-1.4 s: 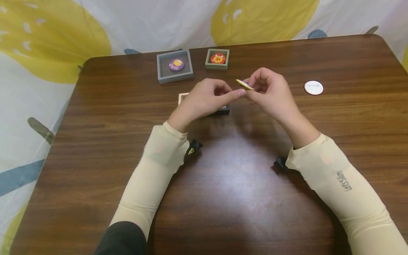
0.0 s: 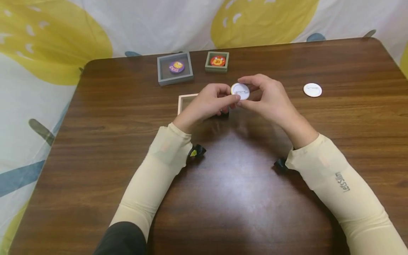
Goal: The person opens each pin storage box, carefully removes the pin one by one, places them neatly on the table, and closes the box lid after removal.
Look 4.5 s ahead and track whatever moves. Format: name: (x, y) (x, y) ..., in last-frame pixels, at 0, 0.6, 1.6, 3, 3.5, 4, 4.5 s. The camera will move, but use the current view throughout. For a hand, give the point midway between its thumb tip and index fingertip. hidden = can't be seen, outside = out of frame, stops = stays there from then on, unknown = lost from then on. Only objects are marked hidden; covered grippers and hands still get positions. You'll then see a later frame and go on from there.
yellow pin badge with white back: (240, 91) (248, 88) (256, 82) (257, 83) (260, 84) (259, 86) (263, 87)
right hand: (234, 95) (239, 93) (247, 87) (248, 88) (251, 88) (251, 90) (254, 90)

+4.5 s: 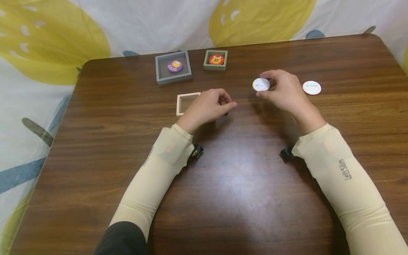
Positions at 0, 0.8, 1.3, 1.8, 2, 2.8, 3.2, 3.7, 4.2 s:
yellow pin badge with white back: (261, 85) (287, 73) (316, 69) (335, 72) (339, 75) (335, 86) stops
right hand: (253, 88) (274, 76) (304, 73) (322, 77) (325, 79) (321, 89) (318, 92) (317, 93) (320, 81)

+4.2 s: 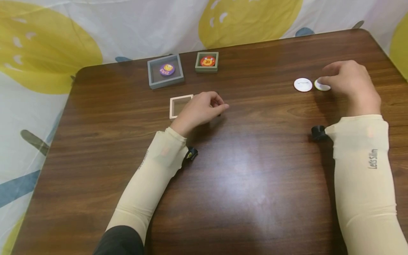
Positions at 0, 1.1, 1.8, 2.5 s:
left hand: (221, 108) (221, 108) (221, 108) (212, 99)
right hand: (310, 78) (325, 51) (305, 55) (289, 62)

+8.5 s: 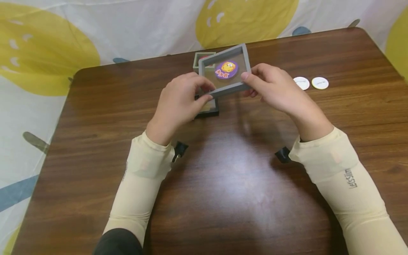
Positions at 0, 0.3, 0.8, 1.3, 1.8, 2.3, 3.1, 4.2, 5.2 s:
large gray pin storage box: (225, 72) (226, 72) (229, 77) (232, 78) (232, 83) (222, 95) (226, 100) (226, 101) (224, 95)
purple cartoon pin badge: (226, 69) (228, 71) (228, 78) hidden hidden hidden hidden hidden (219, 99)
left hand: (210, 97) (211, 102) (215, 109) (222, 112) (220, 92) (215, 98) (223, 106) (218, 107) (223, 99)
right hand: (237, 80) (237, 79) (233, 85) (233, 89) (231, 97) (224, 114) (223, 101) (221, 102) (223, 89)

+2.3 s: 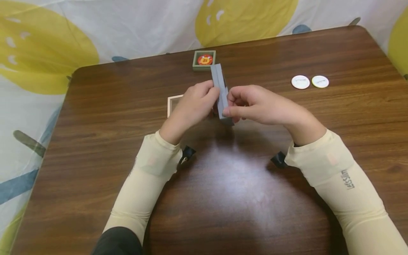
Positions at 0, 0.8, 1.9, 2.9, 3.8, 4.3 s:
purple cartoon pin badge: hidden hidden hidden (219, 98) (216, 100) (211, 110)
left hand: (215, 97) (222, 105) (218, 106) (222, 98) stops
right hand: (224, 113) (223, 100) (221, 100) (223, 88) (225, 91) (227, 92)

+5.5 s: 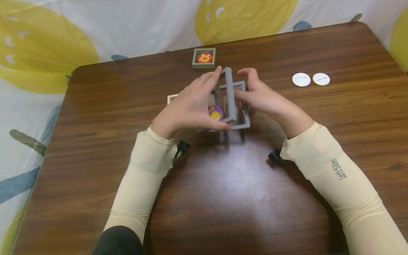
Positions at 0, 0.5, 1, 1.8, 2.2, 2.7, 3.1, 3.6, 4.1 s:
large gray pin storage box: (226, 101) (223, 100) (222, 98) (222, 96) (220, 96) (219, 100) (215, 104) (212, 104) (189, 87)
purple cartoon pin badge: (215, 114) (216, 112) (220, 113) (223, 108) (236, 81) (241, 72) (238, 74) stops
left hand: (221, 99) (221, 93) (220, 90) (218, 87) (217, 87) (219, 99) (219, 103) (217, 103) (192, 85)
right hand: (230, 86) (223, 99) (222, 104) (226, 106) (230, 84) (233, 74) (231, 76) stops

